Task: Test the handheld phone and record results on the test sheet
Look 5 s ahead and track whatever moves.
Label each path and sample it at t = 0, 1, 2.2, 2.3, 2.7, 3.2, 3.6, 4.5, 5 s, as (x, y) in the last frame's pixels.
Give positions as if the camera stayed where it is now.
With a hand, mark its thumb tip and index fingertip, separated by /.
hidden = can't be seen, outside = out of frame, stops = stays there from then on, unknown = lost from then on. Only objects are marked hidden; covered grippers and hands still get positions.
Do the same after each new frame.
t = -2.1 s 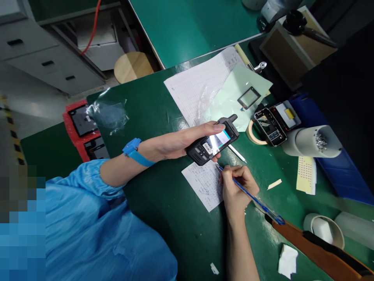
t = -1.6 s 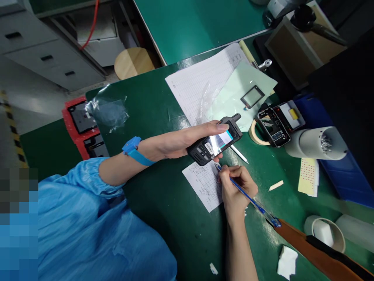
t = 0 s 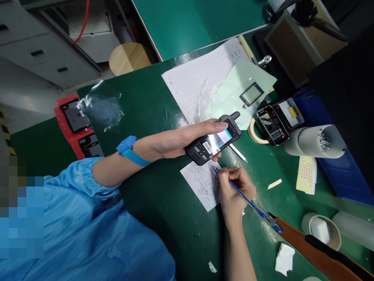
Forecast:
black handheld phone with antenna: (213, 140) (214, 141) (214, 141) (213, 141) (213, 140) (214, 141) (214, 139) (210, 127) (207, 118)
blue ballpoint pen: (246, 199) (247, 200) (246, 201) (246, 201) (247, 202) (256, 205) (255, 211) (207, 217) (225, 175)
small white handwritten test sheet: (203, 183) (203, 183) (203, 183) (203, 183) (203, 183) (203, 183) (203, 183) (207, 183) (231, 151)
left hand: (237, 120)/(232, 137) (233, 121)/(235, 136) (232, 119)/(235, 137) (232, 119)/(235, 137) (233, 120)/(235, 137) (233, 121)/(233, 137) (230, 118)/(230, 136) (225, 100)/(223, 118) (217, 82)/(221, 109)
right hand: (224, 167)/(230, 186) (225, 169)/(231, 187) (223, 170)/(230, 189) (224, 170)/(230, 189) (224, 171)/(231, 189) (234, 170)/(240, 191) (244, 173)/(234, 184) (209, 202)/(202, 189) (226, 164)/(222, 152)

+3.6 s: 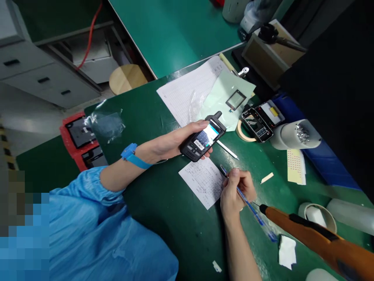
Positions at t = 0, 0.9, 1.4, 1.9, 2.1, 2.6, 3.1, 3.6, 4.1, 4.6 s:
black handheld phone with antenna: (203, 139) (199, 129) (195, 122) (193, 119) (194, 122) (196, 123) (199, 130) stops
blue ballpoint pen: (245, 200) (205, 212) (219, 172) (227, 173) (223, 173) (222, 180) (237, 179) (242, 169) (248, 170) (249, 170)
small white handwritten test sheet: (202, 181) (203, 180) (221, 150) (224, 145) (223, 147) (221, 153) (214, 154) stops
left hand: (212, 120)/(217, 135) (206, 106)/(209, 121) (198, 93)/(206, 113) (195, 93)/(205, 111) (195, 94)/(206, 114) (198, 98)/(206, 114) (202, 108)/(210, 120) stops
right hand: (233, 166)/(227, 178) (206, 198)/(198, 186) (219, 162)/(214, 152) (228, 163)/(223, 149) (225, 165)/(218, 154) (223, 169)/(220, 156) (228, 154)/(227, 149) (224, 140)/(229, 154) (230, 145)/(233, 158) (232, 143)/(234, 156)

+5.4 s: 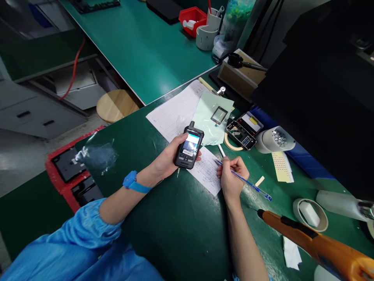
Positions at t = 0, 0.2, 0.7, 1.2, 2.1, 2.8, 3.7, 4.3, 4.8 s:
blue ballpoint pen: (243, 179) (242, 179) (239, 182) (239, 181) (238, 178) (233, 178) (237, 178) (233, 178) (236, 179)
right hand: (224, 155)/(228, 168) (223, 155)/(228, 167) (222, 157)/(225, 169) (221, 157)/(225, 169) (218, 157)/(223, 169) (213, 157)/(220, 170) (217, 155)/(223, 169) (212, 157)/(218, 169) (216, 156)/(222, 168)

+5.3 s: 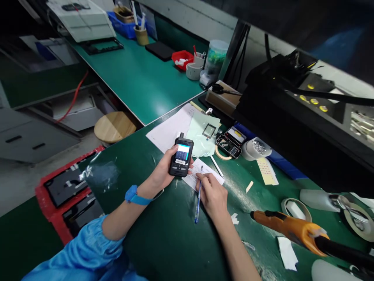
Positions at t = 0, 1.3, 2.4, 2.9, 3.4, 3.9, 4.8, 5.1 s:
blue ballpoint pen: (199, 197) (199, 173) (199, 173) (199, 173) (196, 195) (200, 190) (223, 187) (210, 193)
small white handwritten test sheet: (203, 176) (208, 173) (208, 173) (208, 173) (198, 187) stops
right hand: (200, 180)/(194, 175) (196, 186)/(199, 172) (202, 186)/(205, 171) (196, 190)/(200, 176) (196, 189)/(194, 177) (204, 192)/(199, 194) (225, 185)/(216, 185) unknown

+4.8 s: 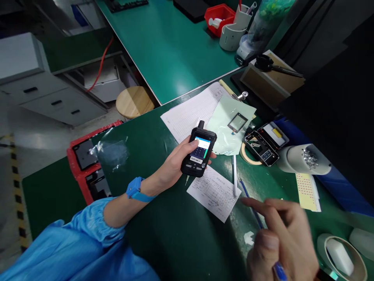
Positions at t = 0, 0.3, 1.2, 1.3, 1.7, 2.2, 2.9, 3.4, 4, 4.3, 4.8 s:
black handheld phone with antenna: (199, 153) (200, 153) (199, 153) (200, 154) (200, 154) (200, 153) (200, 154) (215, 176) (217, 179) (216, 178) (214, 176)
blue ballpoint pen: (263, 230) (233, 222) (188, 209) (186, 210) (195, 224) (198, 237) (265, 221) (251, 185) stops
left hand: (201, 138)/(210, 138) (202, 140)/(210, 140) (207, 146)/(209, 141) (208, 146)/(209, 141) (207, 146)/(210, 141) (206, 145)/(209, 141) (206, 145)/(210, 142) (213, 185)/(227, 158) (211, 194)/(230, 161) (212, 196)/(230, 159) (216, 193)/(227, 155)

